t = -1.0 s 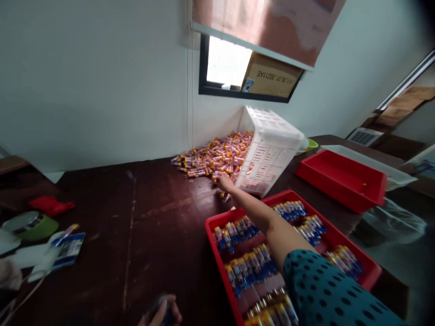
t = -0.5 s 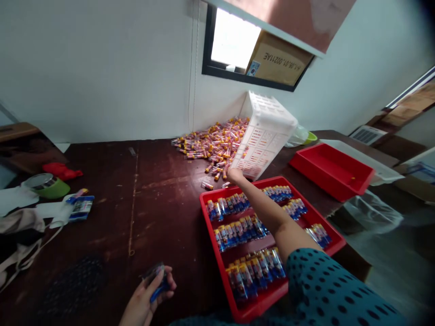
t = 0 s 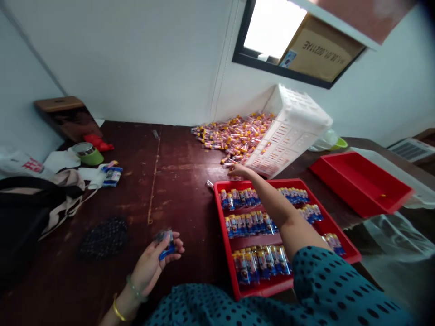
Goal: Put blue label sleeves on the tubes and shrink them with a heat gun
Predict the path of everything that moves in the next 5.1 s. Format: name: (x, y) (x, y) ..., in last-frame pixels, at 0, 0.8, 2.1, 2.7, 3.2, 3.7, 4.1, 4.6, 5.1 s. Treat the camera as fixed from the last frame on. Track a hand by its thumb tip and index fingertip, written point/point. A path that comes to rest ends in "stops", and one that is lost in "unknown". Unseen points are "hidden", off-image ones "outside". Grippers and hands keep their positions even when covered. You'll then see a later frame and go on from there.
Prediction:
small bunch of blue label sleeves: (165, 244) (172, 251) (183, 252) (186, 262) (183, 253) (196, 254) (208, 259) (222, 263) (222, 249)
pink tube with yellow cap: hidden hidden (195, 232) (195, 260) (195, 252) (213, 247) (302, 238) hidden hidden
left hand: (175, 236)/(178, 235) (184, 247)/(183, 240) (194, 249)/(194, 244) (198, 252)/(201, 247) (195, 247)/(198, 239) (208, 243)/(207, 230) (220, 256)/(219, 254) (232, 258)/(230, 257) (229, 250)/(223, 248)
right hand: (227, 173)/(229, 171) (185, 240)/(187, 240) (197, 227)/(203, 224) (195, 264)/(198, 253) (192, 284)/(200, 230) (220, 240)/(215, 238) (296, 231)/(297, 235) (274, 254)/(274, 252) (230, 245)/(234, 246)

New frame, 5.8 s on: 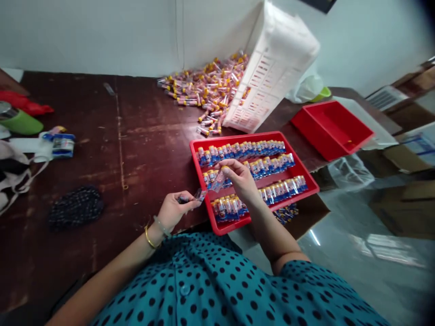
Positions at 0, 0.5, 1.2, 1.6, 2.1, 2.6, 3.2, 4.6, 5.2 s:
small bunch of blue label sleeves: (194, 197) (194, 204) (195, 201) (204, 201) (195, 194) (187, 188) (155, 188) (174, 191) (189, 198)
pink tube with yellow cap: (220, 179) (209, 190) (206, 205) (217, 190) (307, 175) hidden hidden hidden hidden
pink tube with yellow cap: hidden hidden hidden hidden hidden hidden hidden (181, 173) (193, 168)
left hand: (204, 202)/(195, 206) (207, 206)/(203, 205) (209, 201)/(209, 199) (214, 193)/(212, 192) unknown
right hand: (223, 168)/(219, 165) (208, 181)/(212, 176) (205, 208)/(207, 199) (226, 183)/(225, 175) (313, 171)/(320, 163) (257, 127)/(255, 124) (182, 132)/(181, 131) (185, 170)/(182, 165) (198, 163)/(194, 159)

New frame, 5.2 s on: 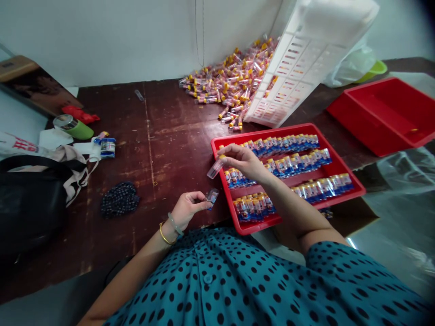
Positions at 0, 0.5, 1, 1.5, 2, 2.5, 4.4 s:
small bunch of blue label sleeves: (212, 197) (214, 198) (221, 217) (223, 228) (232, 220) (233, 216) hidden
pink tube with yellow cap: (216, 168) (217, 185) (223, 211) (225, 223) (233, 215) (232, 212) hidden
left hand: (214, 205)/(208, 204) (217, 199)/(215, 196) (226, 210)/(228, 208) (229, 221)/(231, 212) (236, 212)/(235, 197) (238, 210)/(231, 192) (173, 220)/(172, 206)
right hand: (221, 163)/(217, 159) (219, 179)/(220, 174) (223, 215)/(224, 205) (227, 227)/(225, 219) (236, 216)/(236, 197) (226, 235)/(240, 195) (223, 221)/(218, 218)

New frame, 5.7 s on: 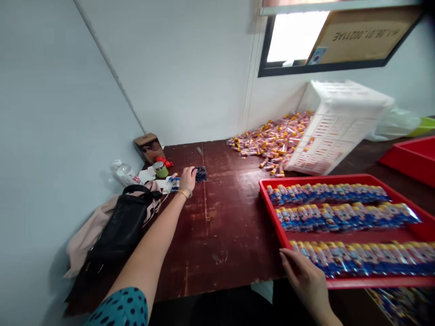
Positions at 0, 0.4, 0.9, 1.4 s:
thick pack of blue label sleeves: (175, 184) (175, 184) (175, 184) (178, 165)
left hand: (195, 172)/(193, 170) (208, 205)/(206, 197) (180, 210)/(177, 198) (182, 171)/(180, 167)

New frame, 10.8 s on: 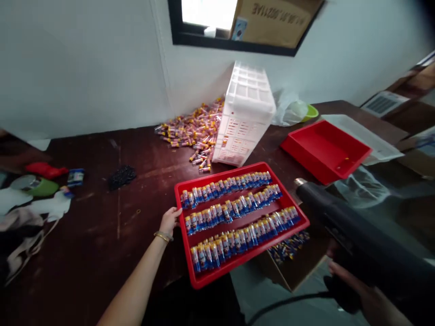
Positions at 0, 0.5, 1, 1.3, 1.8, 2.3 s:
red tray of sleeved tubes: (237, 216) (176, 232) (108, 246) (97, 241) stops
black heat gun: (360, 240) (313, 221) (139, 190) (98, 188) (98, 198) (105, 200)
left hand: (183, 209)/(180, 212) (115, 249)/(111, 254) (64, 256)/(67, 260) (55, 282)/(56, 288) (33, 295)/(38, 297) (63, 262)/(69, 263)
right hand: (328, 258)/(331, 255) (289, 252)/(289, 240) (126, 204)/(147, 210) (73, 211)/(103, 215) (77, 219)/(102, 223) (85, 221)/(107, 224)

